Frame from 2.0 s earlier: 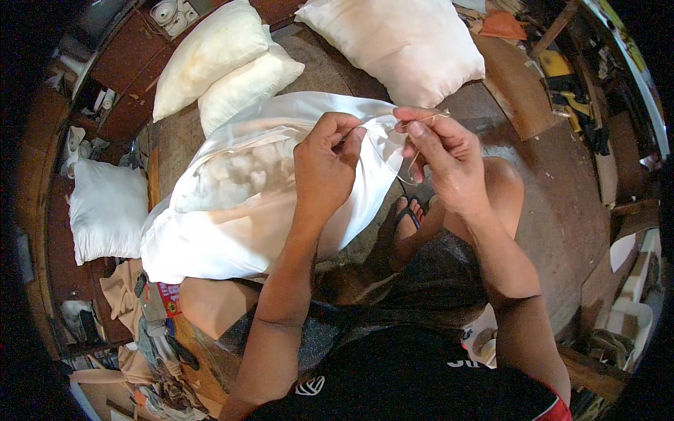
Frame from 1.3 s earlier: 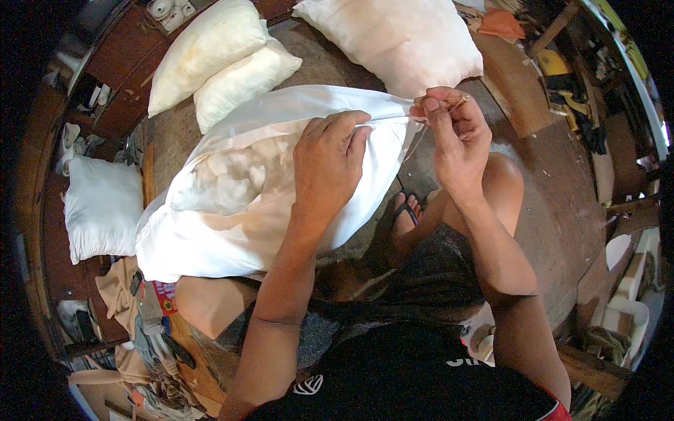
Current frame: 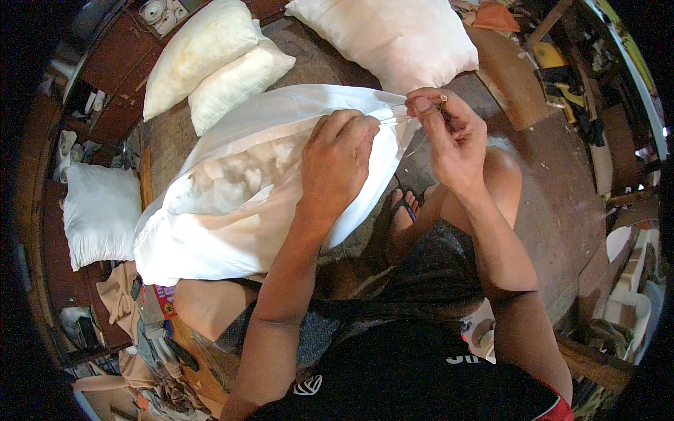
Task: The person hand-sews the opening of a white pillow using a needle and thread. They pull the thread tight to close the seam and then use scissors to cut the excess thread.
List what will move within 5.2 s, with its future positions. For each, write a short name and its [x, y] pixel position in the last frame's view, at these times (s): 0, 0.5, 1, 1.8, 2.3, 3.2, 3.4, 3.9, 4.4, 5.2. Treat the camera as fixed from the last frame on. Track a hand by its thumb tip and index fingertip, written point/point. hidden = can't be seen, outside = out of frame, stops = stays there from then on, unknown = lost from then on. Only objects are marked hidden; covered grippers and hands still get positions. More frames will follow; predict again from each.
white pillow with open seam: [258, 183] [260, 184] [260, 186] [261, 187] [262, 188] [258, 187] [256, 185] [256, 186] [244, 182] [256, 187]
sewing needle with thread: [419, 103] [412, 106] [412, 104] [408, 109] [402, 113] [379, 116] [370, 114] [378, 129] [457, 281] [400, 121]
left hand: [374, 133]/[373, 122] [369, 131]/[367, 123] [368, 130]/[366, 123] [366, 128]/[366, 123] [370, 131]/[369, 128] [356, 121]/[354, 119] [357, 120]/[356, 119] [356, 119]/[354, 118] [324, 108]/[321, 107] [355, 115]/[353, 112]
right hand: [422, 105]/[412, 103] [417, 103]/[407, 102] [421, 101]/[410, 99] [415, 105]/[402, 108] [411, 105]/[395, 114] [406, 121]/[398, 107] [400, 130]/[402, 115] [386, 146]/[390, 138] [463, 316]/[448, 316] [397, 126]/[390, 119]

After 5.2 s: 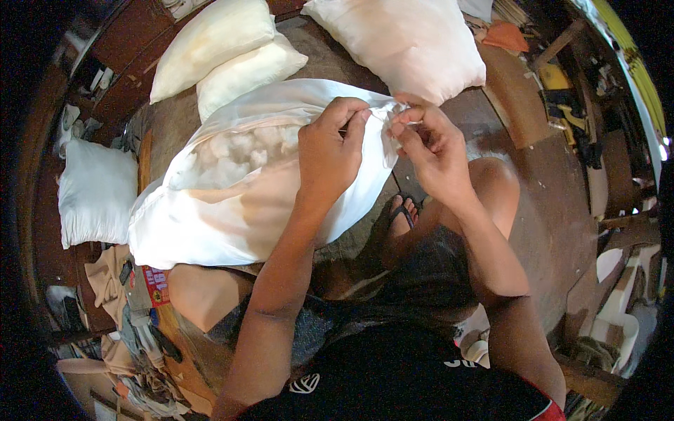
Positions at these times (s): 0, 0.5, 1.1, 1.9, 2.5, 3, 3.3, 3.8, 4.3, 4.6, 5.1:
sewing needle with thread: [406, 123] [437, 89] [442, 83] [438, 80] [432, 82] [426, 101] [414, 102] [418, 100] [416, 110] [410, 106] [417, 103]
left hand: [364, 113]/[362, 110] [385, 137]/[375, 110] [368, 128]/[365, 121] [375, 128]/[370, 119] [366, 120]/[364, 116] [364, 121]/[362, 121] [364, 122]/[362, 122] [362, 122]/[362, 121] [362, 122]/[360, 119] [361, 120]/[360, 117] [374, 126]/[370, 111]
right hand: [404, 128]/[397, 121] [435, 100]/[428, 95] [439, 98]/[432, 93] [437, 92]/[430, 90] [430, 93]/[424, 89] [427, 99]/[419, 93] [423, 98]/[415, 94] [422, 97]/[419, 94] [419, 107]/[418, 102] [416, 105]/[415, 101] [426, 101]/[423, 97]

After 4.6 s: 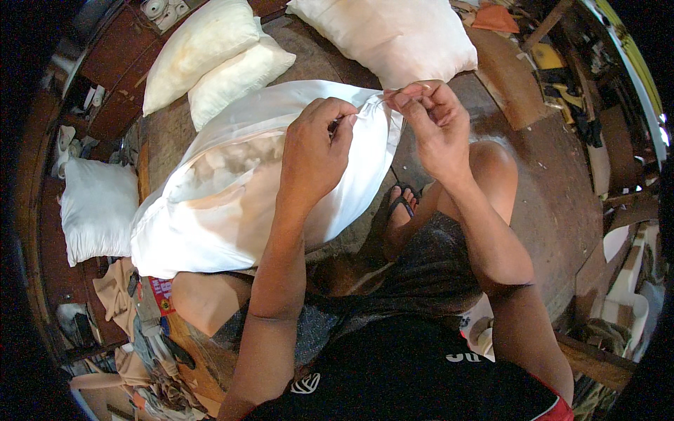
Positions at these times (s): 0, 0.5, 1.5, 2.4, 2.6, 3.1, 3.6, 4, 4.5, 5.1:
sewing needle with thread: [398, 98] [405, 95] [399, 98] [390, 106] [390, 105] [389, 106] [390, 106] [382, 106] [362, 103] [343, 211]
left hand: [349, 117]/[349, 114] [363, 121]/[359, 107] [360, 120]/[361, 113] [357, 122]/[359, 119] [356, 120]/[359, 117] [357, 121]/[358, 118] [360, 123]/[361, 120] [357, 120]/[357, 116] [351, 110]/[349, 107] [346, 107]/[344, 104]
right hand: [404, 97]/[403, 93] [414, 92]/[410, 88] [405, 103]/[400, 98] [392, 114]/[388, 111] [398, 111]/[394, 106] [394, 113]/[391, 108] [391, 112]/[388, 107] [387, 113]/[383, 112] [407, 106]/[402, 107] [346, 221]/[348, 226]

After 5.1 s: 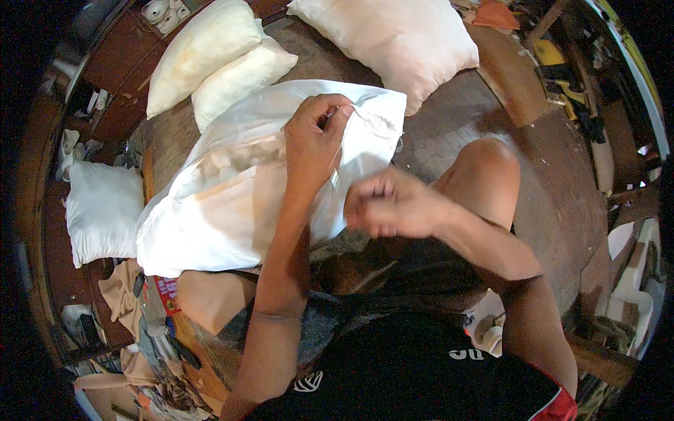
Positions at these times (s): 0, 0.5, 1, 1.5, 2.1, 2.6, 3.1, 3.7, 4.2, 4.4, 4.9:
sewing needle with thread: [347, 210] [307, 337] [403, 113] [386, 107] [381, 103] [377, 103] [377, 103] [371, 108] [362, 111] [365, 105] [365, 124]
left hand: [349, 109]/[346, 106] [341, 105]/[340, 105] [350, 111]/[348, 107] [347, 121]/[344, 116] [347, 123]/[342, 120] [345, 126]/[340, 119] [343, 125]/[340, 120] [349, 126]/[345, 121] [344, 129]/[342, 124] [350, 133]/[350, 128] [357, 141]/[360, 135]
right hand: [350, 220]/[352, 225] [338, 356]/[331, 344] [400, 125]/[391, 119] [393, 95]/[386, 91] [385, 101]/[375, 98] [386, 101]/[375, 103] [383, 104]/[374, 108] [378, 107]/[368, 111] [370, 105]/[361, 104] [375, 92]/[367, 88] [358, 115]/[356, 117]

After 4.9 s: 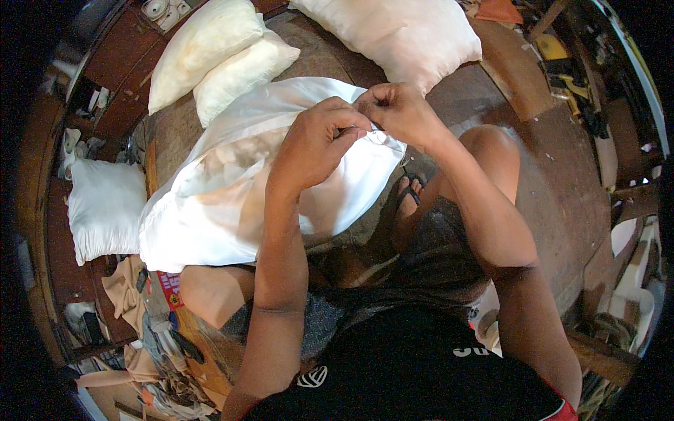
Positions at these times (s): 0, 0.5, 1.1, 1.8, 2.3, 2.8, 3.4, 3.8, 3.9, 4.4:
sewing needle with thread: [369, 116] [367, 120] [358, 129] [330, 306] [384, 117] [429, 67] [441, 76] [403, 89] [395, 93] [379, 94]
left hand: [361, 133]/[363, 127] [358, 120]/[357, 117] [352, 112]/[350, 110] [343, 102]/[340, 99] [341, 110]/[337, 109] [343, 112]/[342, 106] [346, 122]/[344, 107] stops
right hand: [361, 107]/[359, 108] [376, 111]/[368, 103] [357, 144]/[358, 158] [346, 338]/[341, 327] [395, 112]/[383, 113] [419, 76]/[415, 79] [438, 75]/[433, 76] [405, 89]/[397, 87] [400, 91]/[392, 89] [386, 88]/[380, 90]

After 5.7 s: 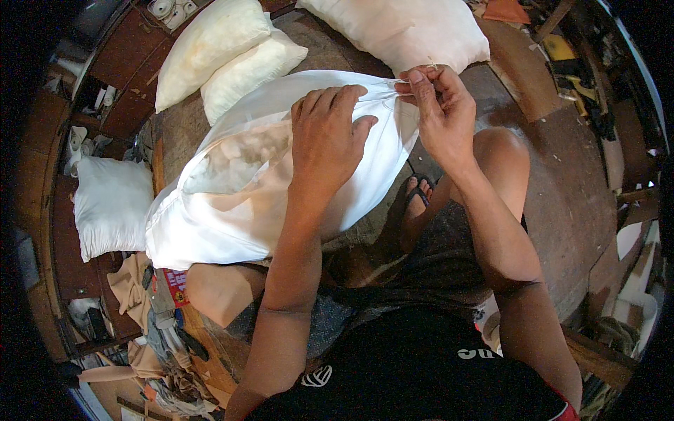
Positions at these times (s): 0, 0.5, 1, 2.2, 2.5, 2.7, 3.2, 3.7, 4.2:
sewing needle with thread: [413, 76] [404, 81] [398, 88] [394, 95] [387, 98] [388, 98] [378, 101] [371, 98] [366, 126]
left hand: [369, 118]/[363, 97] [363, 112]/[362, 111] [362, 114]/[359, 108] [360, 111]/[357, 106] [360, 112]/[357, 110] [361, 115]/[360, 112] [360, 118]/[358, 115] [357, 109]/[353, 109] [359, 116]/[358, 113]
right hand: [415, 75]/[411, 76] [410, 81]/[401, 81] [403, 88]/[394, 87] [397, 91]/[387, 95] [393, 93]/[383, 97] [393, 97]/[383, 103] [389, 106]/[381, 110] [406, 100]/[406, 89] [358, 139]/[361, 152]

